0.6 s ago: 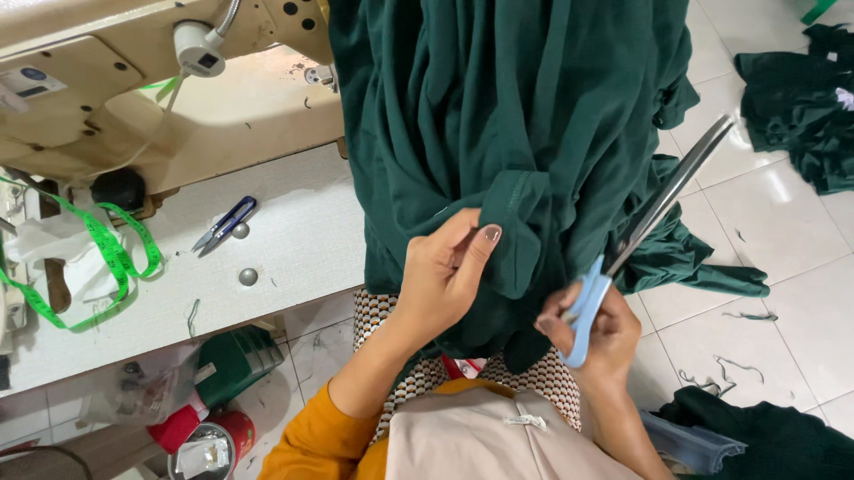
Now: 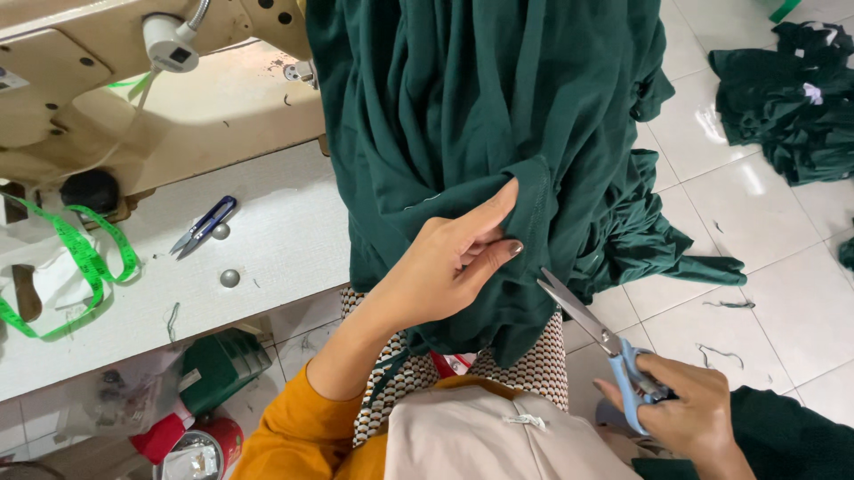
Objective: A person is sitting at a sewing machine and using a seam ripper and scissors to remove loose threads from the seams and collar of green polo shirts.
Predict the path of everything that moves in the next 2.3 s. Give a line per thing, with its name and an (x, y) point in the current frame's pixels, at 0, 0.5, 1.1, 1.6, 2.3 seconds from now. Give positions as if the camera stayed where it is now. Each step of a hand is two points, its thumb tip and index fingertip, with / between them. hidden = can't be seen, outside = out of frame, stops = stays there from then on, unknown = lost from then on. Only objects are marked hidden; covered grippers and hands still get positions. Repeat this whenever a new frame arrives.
blue-handled scissors: (610, 343) (616, 338) (610, 339) (581, 343) (558, 341)
left hand: (514, 259)/(527, 197) (520, 264)/(537, 210) (522, 264)/(536, 207) (513, 279)/(497, 192) (512, 281)/(496, 205)
right hand: (602, 392)/(633, 378) (625, 399)/(655, 363) (617, 395)/(640, 381) (573, 379)/(607, 382) (537, 368)/(572, 380)

